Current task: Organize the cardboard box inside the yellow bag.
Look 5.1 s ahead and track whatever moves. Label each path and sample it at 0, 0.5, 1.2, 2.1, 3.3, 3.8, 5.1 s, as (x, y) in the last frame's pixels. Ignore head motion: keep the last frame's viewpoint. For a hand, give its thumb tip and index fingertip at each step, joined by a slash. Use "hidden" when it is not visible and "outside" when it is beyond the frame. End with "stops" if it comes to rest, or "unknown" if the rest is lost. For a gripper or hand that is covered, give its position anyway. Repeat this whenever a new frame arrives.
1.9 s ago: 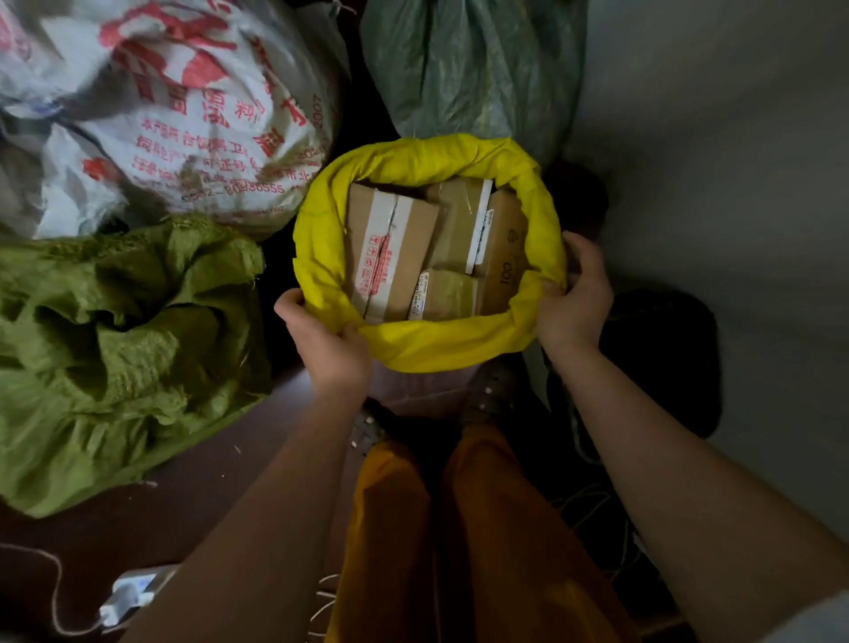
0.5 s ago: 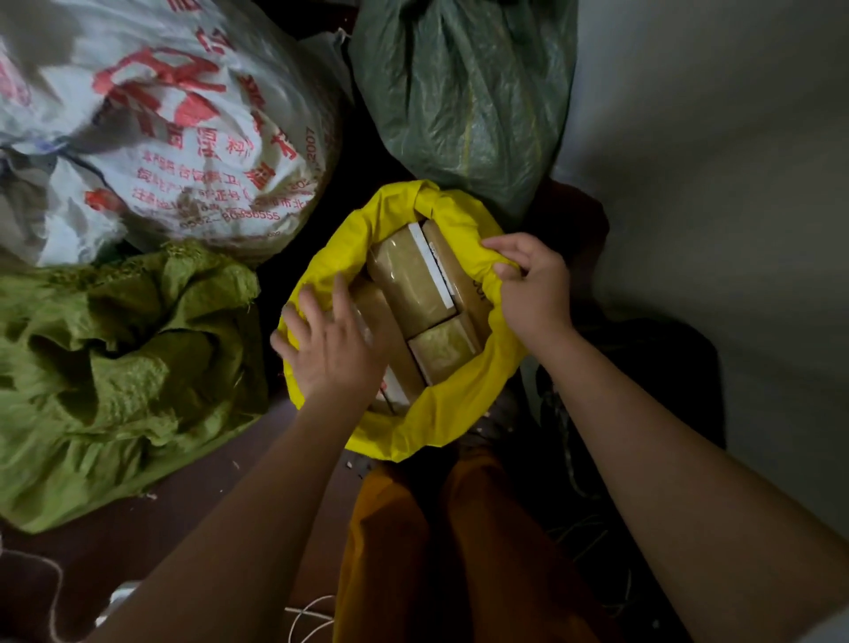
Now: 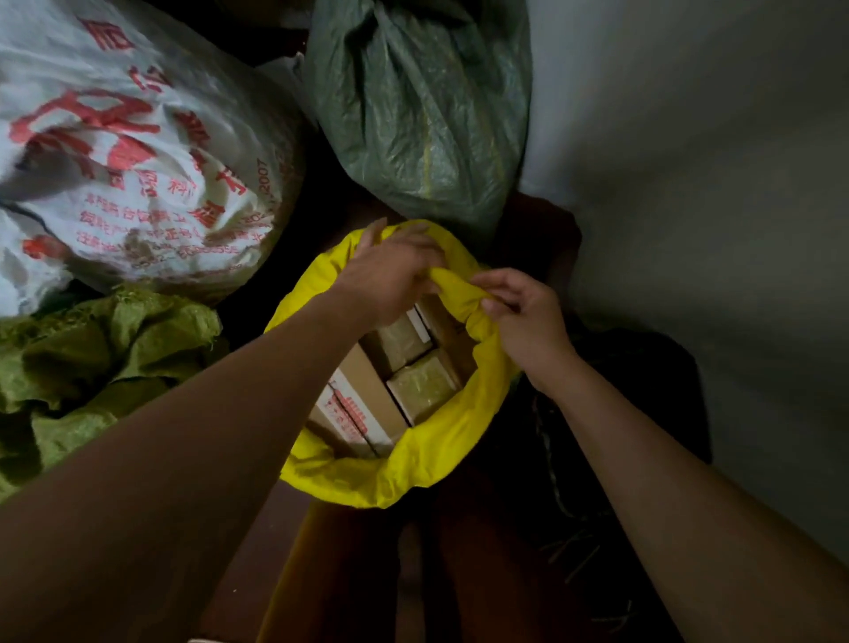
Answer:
yellow sack of cardboard boxes: (395, 369) (358, 371) (350, 384) (350, 405) (373, 411) (361, 370) (350, 360)
left hand: (438, 286)/(449, 263) (412, 256)/(393, 269) (416, 300)/(424, 299) (331, 318)/(345, 333) (401, 325)/(378, 307) (419, 291)/(423, 265) (465, 389)/(486, 354)
right hand: (482, 303)/(469, 282) (441, 321)/(450, 293) (407, 322)/(437, 315) (421, 364)/(423, 335) (452, 385)/(451, 346) (435, 321)/(456, 279) (460, 368)/(471, 358)

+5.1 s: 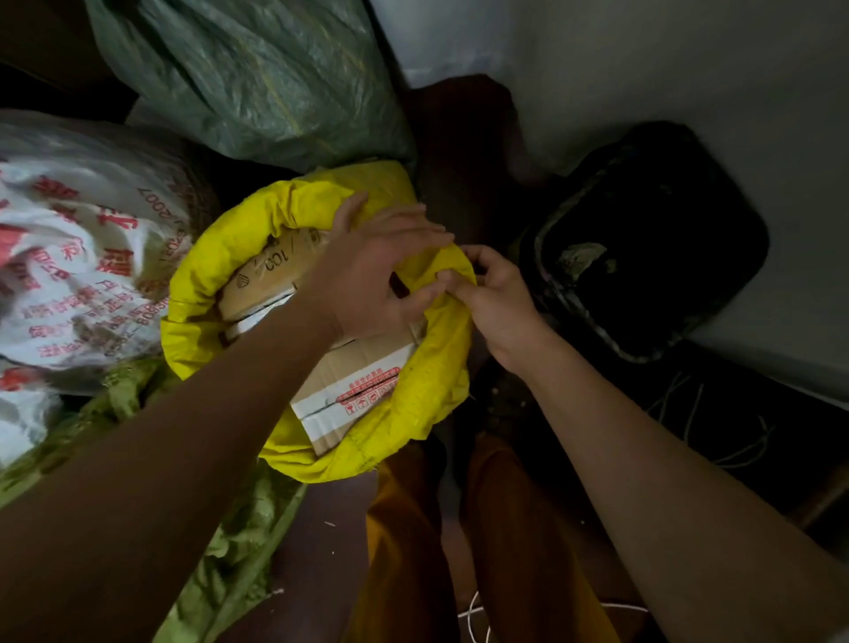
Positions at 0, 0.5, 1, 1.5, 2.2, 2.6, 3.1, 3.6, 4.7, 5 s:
yellow sack of cardboard boxes: (322, 322) (323, 326) (308, 318) (296, 324) (294, 329) (291, 324) (289, 333) (330, 336) (332, 337) (321, 319)
left hand: (445, 284)/(451, 242) (428, 260)/(437, 240) (415, 383)/(395, 351) (404, 417)/(395, 414) (348, 417)/(321, 456) (343, 447)/(337, 440) (319, 450)/(305, 429) (391, 461)/(345, 462) (418, 443)/(354, 446) (386, 450)/(324, 457)
right hand: (438, 273)/(443, 257) (431, 349)/(465, 299) (425, 339)/(433, 308) (412, 341)/(456, 308) (420, 366)/(422, 345) (406, 362)/(399, 335) (394, 397)/(375, 367) (439, 396)/(441, 353) (457, 343)/(439, 327) (446, 361)/(454, 324)

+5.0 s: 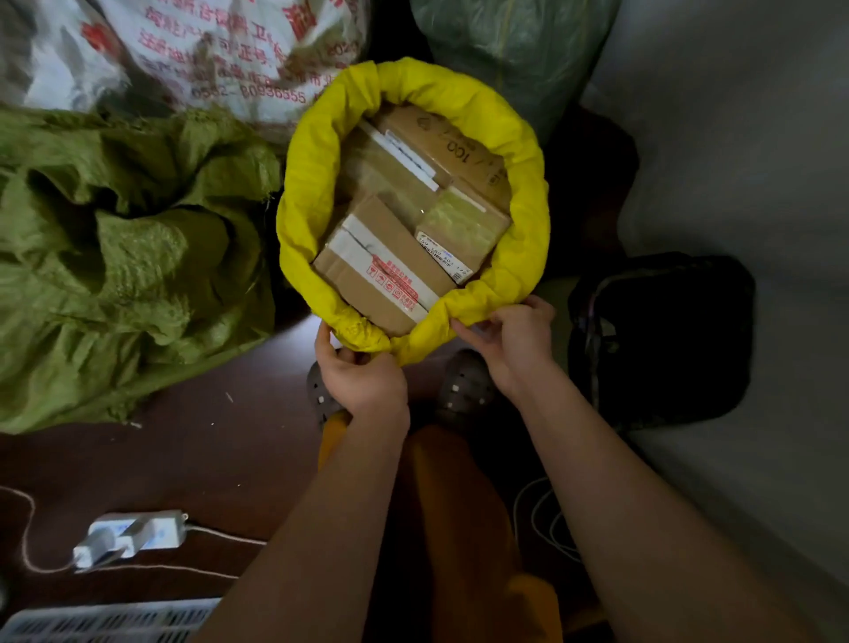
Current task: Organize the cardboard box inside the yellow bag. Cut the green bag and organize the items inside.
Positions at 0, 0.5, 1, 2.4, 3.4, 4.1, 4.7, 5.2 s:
yellow sack of cardboard boxes: (414, 209) (415, 214) (399, 191) (406, 200) (446, 219) (491, 235) (428, 212) (428, 212)
olive green woven sack: (133, 262) (133, 262) (133, 262) (133, 262) (133, 262) (133, 262) (133, 262) (42, 266)
left hand: (385, 352)/(326, 322) (390, 354)/(380, 358) (385, 345)/(360, 330) (387, 358)/(357, 336) (361, 180)/(363, 194) (360, 195)/(370, 202) (8, 261)/(16, 224) outside
right hand: (484, 317)/(504, 295) (470, 317)/(514, 297) (456, 299)/(469, 274) (451, 328)/(478, 288) (524, 251)/(558, 199) (542, 227)/(557, 189) (131, 249)/(97, 228) outside

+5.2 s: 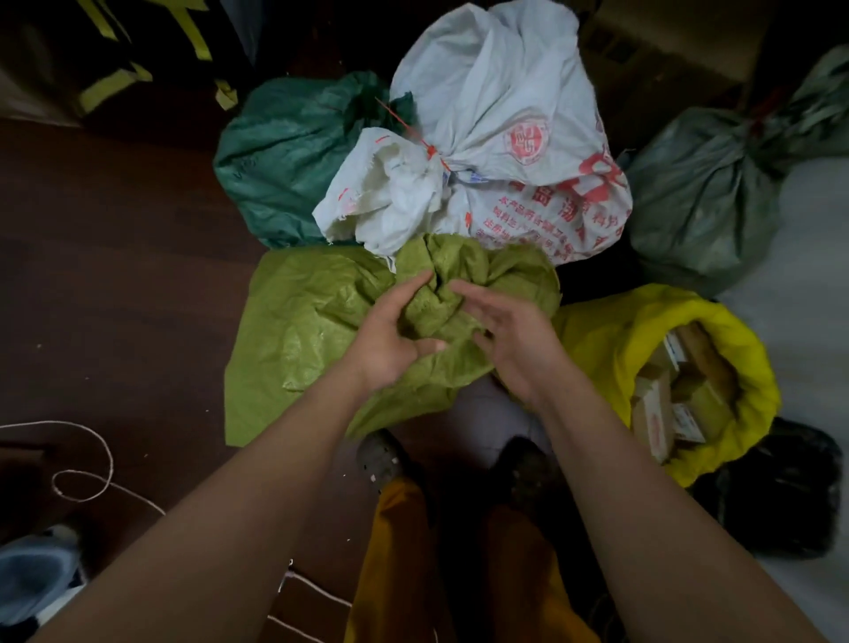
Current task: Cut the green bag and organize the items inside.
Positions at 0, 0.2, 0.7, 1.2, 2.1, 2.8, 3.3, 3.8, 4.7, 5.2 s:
olive green woven sack: (358, 338) (360, 333) (361, 332) (361, 328) (393, 366) (393, 353) (395, 352) (409, 344) (394, 333) (392, 335)
red zip tie: hidden hidden hidden hidden (453, 330) (407, 255) (410, 236) (442, 169) (426, 154) (401, 167)
left hand: (445, 345)/(432, 274) (423, 292)/(432, 279) (452, 287)/(453, 240) (485, 260)/(467, 284) (457, 354)/(454, 262) (411, 271)/(410, 266) (418, 257)/(360, 175) (428, 210)/(430, 172) (405, 192)/(398, 166) (387, 198)/(381, 169)
right hand: (470, 298)/(445, 288) (478, 278)/(466, 261) (523, 265)/(520, 261) (516, 311)/(504, 248) (463, 270)/(460, 285) (397, 289)/(428, 213) (412, 263)/(419, 219) (450, 195)/(449, 168) outside outside

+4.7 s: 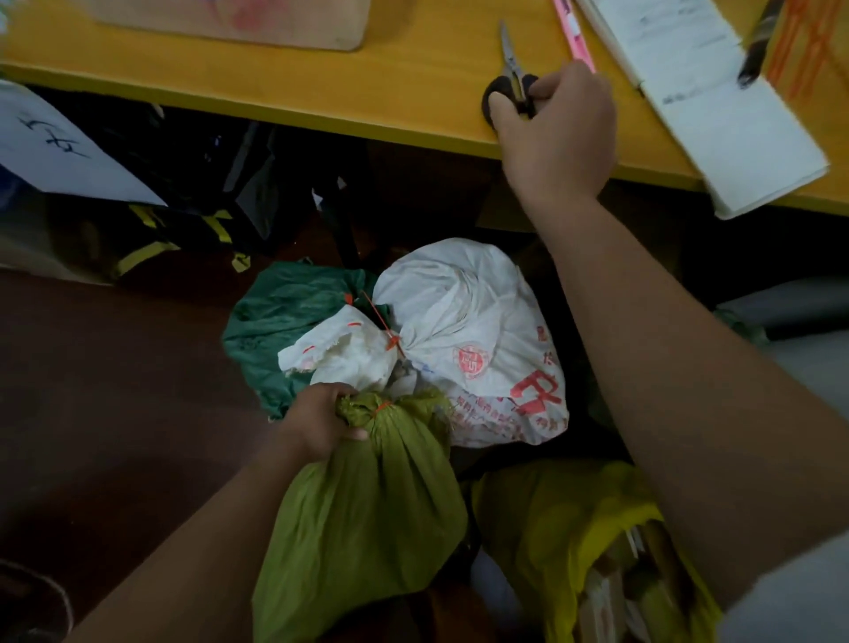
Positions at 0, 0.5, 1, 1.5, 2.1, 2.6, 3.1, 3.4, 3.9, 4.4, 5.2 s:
olive green woven sack: (365, 510) (346, 516) (324, 529) (312, 536) (296, 538) (299, 542) (298, 541) (296, 542) (296, 539) (301, 543) (302, 546)
black-handled scissors: (513, 77) (379, 257) (378, 426) (364, 441) (321, 488) (326, 492) (321, 490) (316, 494) (325, 489) (334, 498) (334, 488)
red zip tie: (383, 406) (362, 417) (341, 426) (318, 441) (306, 439) (310, 444) (312, 441) (310, 438) (306, 444) (313, 453) (314, 451)
left hand: (364, 441)/(360, 417) (348, 447)/(346, 416) (324, 446)/(328, 407) (324, 469)/(311, 433) (314, 462)/(299, 428) (317, 466)/(304, 432) (323, 467)/(301, 428) (321, 462)/(305, 430) (314, 469)/(299, 439) (320, 479)/(310, 445) (319, 481)/(312, 441)
right hand: (506, 78)/(535, 82) (387, 298)/(400, 294) (352, 452)/(373, 440) (343, 451)/(348, 469) (320, 492)/(318, 525) (323, 493)/(322, 529) (308, 491)/(313, 520) (299, 505)/(313, 528) (309, 483)/(319, 525) (316, 487)/(330, 529) (307, 497)/(339, 528)

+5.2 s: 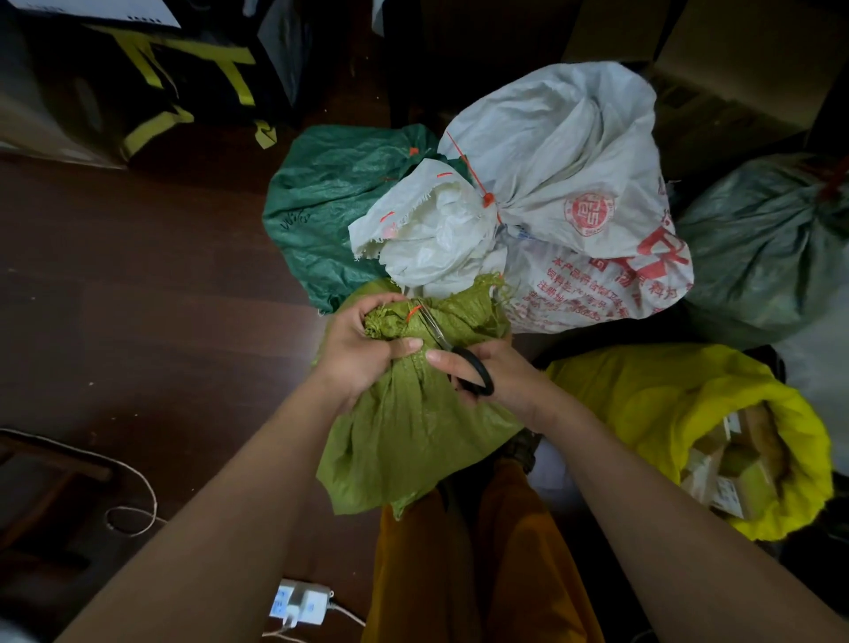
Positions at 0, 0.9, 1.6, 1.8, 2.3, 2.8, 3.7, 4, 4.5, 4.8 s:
olive green woven sack: (411, 411) (416, 411) (422, 409) (426, 407) (445, 397) (443, 364) (458, 265) (444, 238) (456, 243) (466, 257)
black-handled scissors: (448, 347) (464, 286) (476, 297) (484, 301) (519, 285) (665, 182) hidden hidden outside outside
red zip tie: (414, 312) (422, 332) (429, 339) (431, 339) (483, 311) (551, 274) outside hidden outside outside
left hand: (422, 344)/(411, 300) (435, 358)/(421, 314) (438, 365)/(433, 321) (435, 348)/(410, 303) (425, 298)/(424, 298) (398, 261)/(396, 272) (433, 132)/(407, 119) (427, 108)/(394, 98) (439, 115)/(411, 102) (449, 126)/(425, 116)
right hand: (426, 352)/(451, 394) (437, 310)/(458, 307) (447, 321)/(463, 315) (458, 326)/(475, 316) (494, 305)/(521, 303) (613, 217)/(638, 212) unknown

